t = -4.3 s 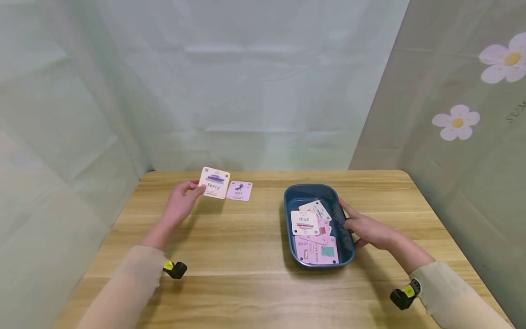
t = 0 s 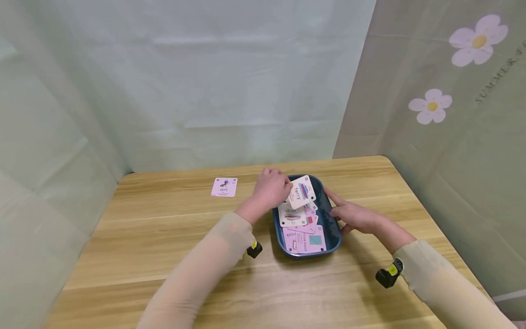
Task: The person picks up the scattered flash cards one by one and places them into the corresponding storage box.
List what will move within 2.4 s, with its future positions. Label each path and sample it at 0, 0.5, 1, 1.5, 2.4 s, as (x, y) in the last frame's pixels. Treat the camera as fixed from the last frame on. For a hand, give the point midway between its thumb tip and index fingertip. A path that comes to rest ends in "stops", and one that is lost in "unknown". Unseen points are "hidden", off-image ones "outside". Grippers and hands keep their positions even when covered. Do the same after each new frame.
cream ferry flash card: (300, 192) (303, 197) (303, 200) (303, 202) (302, 205)

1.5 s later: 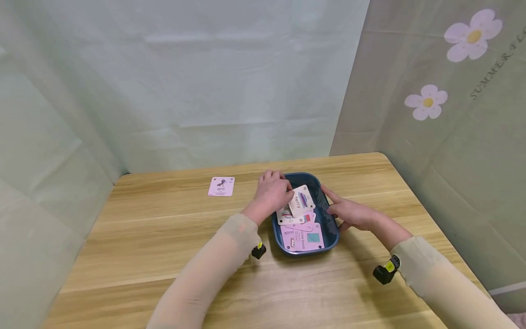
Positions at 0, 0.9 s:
left hand: (283, 191) (277, 173)

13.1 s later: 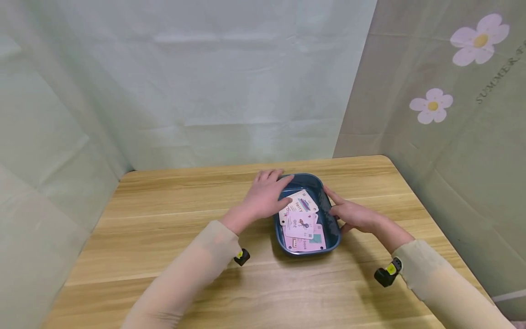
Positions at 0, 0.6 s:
left hand: (284, 187) (251, 181)

